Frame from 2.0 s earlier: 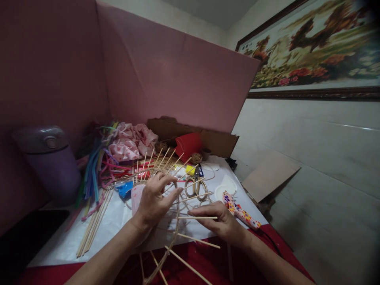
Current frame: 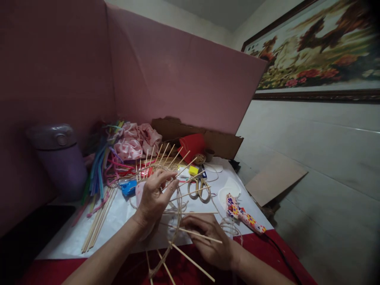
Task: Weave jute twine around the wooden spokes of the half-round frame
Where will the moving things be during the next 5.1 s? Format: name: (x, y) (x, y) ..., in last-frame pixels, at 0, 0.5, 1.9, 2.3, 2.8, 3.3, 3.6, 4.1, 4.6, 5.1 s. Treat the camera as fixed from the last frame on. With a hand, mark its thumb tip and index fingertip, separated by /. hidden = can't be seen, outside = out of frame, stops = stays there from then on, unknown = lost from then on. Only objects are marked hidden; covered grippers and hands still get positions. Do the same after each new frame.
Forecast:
jute twine strand: (229, 227) (229, 228) (231, 229) (231, 228) (232, 227) (224, 242) (227, 233) (233, 238) stops
floral hot glue gun: (239, 211) (239, 211) (239, 211) (239, 211) (239, 211) (239, 211) (239, 211) (236, 205) (248, 193) (241, 203)
white half-round paper piece: (229, 192) (229, 192) (229, 192) (229, 192) (229, 192) (229, 192) (229, 192) (229, 192) (242, 179) (236, 192)
left hand: (178, 182)/(179, 177) (181, 186)/(181, 176) (179, 195)/(182, 178) (182, 197)/(178, 191) stops
right hand: (189, 231)/(179, 231) (185, 224)/(183, 201) (189, 217)/(184, 199) (190, 215)/(185, 198) (191, 212)/(184, 200) (192, 211)/(191, 215) (220, 188)/(217, 193) (239, 215)/(236, 206) (252, 201)/(246, 193) (248, 212)/(241, 202)

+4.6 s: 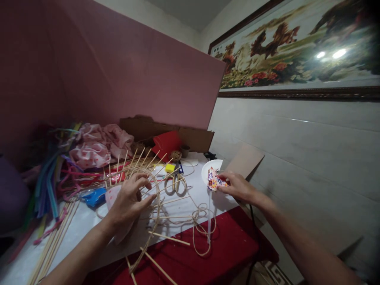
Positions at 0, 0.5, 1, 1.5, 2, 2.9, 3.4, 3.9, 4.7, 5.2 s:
floral hot glue gun: (216, 181) (212, 192) (213, 194) (214, 197) (224, 185) (210, 190) (196, 197) (194, 189) (183, 184) (179, 184)
white half-round paper piece: (210, 170) (207, 183) (206, 186) (206, 186) (206, 186) (206, 186) (206, 186) hidden hidden hidden
left hand: (155, 194)/(150, 191) (155, 195)/(151, 192) (157, 198)/(154, 195) (191, 201)/(197, 200) (201, 206)/(201, 204) (156, 201)/(159, 205) (155, 200)/(159, 199) (157, 196)/(167, 194) (157, 196)/(161, 200) (157, 196)/(161, 200)
right hand: (219, 188)/(215, 182) (219, 198)/(213, 191) (221, 201)/(211, 189) (223, 204)/(211, 191) (224, 190)/(221, 192) (212, 199)/(213, 210) (197, 205)/(198, 223) (195, 196)/(198, 213) (180, 186)/(190, 208) (175, 184)/(182, 203)

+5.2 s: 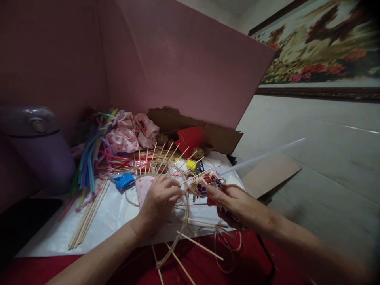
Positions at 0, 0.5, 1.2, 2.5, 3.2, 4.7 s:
floral hot glue gun: (209, 184) (208, 184) (209, 185) (209, 184) (208, 184) (227, 171)
right hand: (207, 184)/(210, 206) (205, 183)/(211, 205) (207, 184)/(215, 206) (207, 185)/(214, 206) (208, 184)/(214, 205) (230, 174)/(228, 198)

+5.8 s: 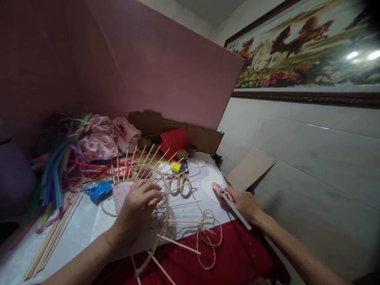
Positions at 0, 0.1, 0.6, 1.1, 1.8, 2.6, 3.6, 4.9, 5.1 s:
jute twine strand: (208, 229) (208, 229) (208, 229) (207, 231) (206, 235) stops
right hand: (226, 195)/(225, 196) (227, 197)/(222, 194) (225, 193)/(222, 189) (171, 201)/(171, 203) (185, 184)/(180, 187) (170, 190)/(174, 192) (169, 189)/(174, 191) (175, 192)/(173, 193) (177, 201)/(170, 201)

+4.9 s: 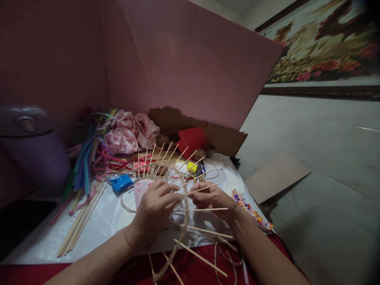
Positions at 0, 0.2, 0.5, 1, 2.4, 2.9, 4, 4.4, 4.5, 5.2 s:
jute twine strand: (226, 248) (226, 248) (226, 247) (225, 248) (228, 256) (228, 256) (228, 257) (227, 257) (227, 258) (230, 250)
right hand: (194, 195)/(191, 195) (196, 205)/(188, 203) (194, 200)/(189, 200) (192, 198)/(190, 196) (188, 201)/(190, 199) (188, 200)/(190, 202) (187, 202)/(189, 202) (187, 202)/(190, 202) (187, 203)/(189, 202) (221, 184)/(222, 190)

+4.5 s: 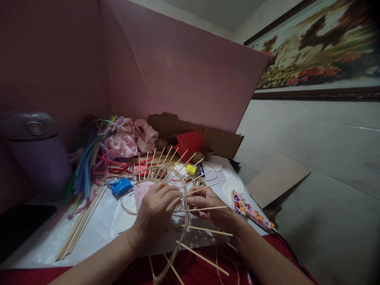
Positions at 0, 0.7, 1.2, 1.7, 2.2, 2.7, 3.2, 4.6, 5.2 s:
jute twine strand: (227, 253) (228, 244) stops
floral hot glue gun: (245, 208) (245, 208) (242, 203) (243, 202) (244, 202) (243, 205) (245, 199) (265, 204) (213, 193)
right hand: (186, 201)/(188, 201) (219, 182)/(220, 188) (250, 214)/(245, 206) (250, 213)/(248, 204) (253, 213)/(248, 202) (254, 216)/(249, 201) (258, 210)/(252, 199) (261, 215)/(249, 222) (207, 202)/(209, 220)

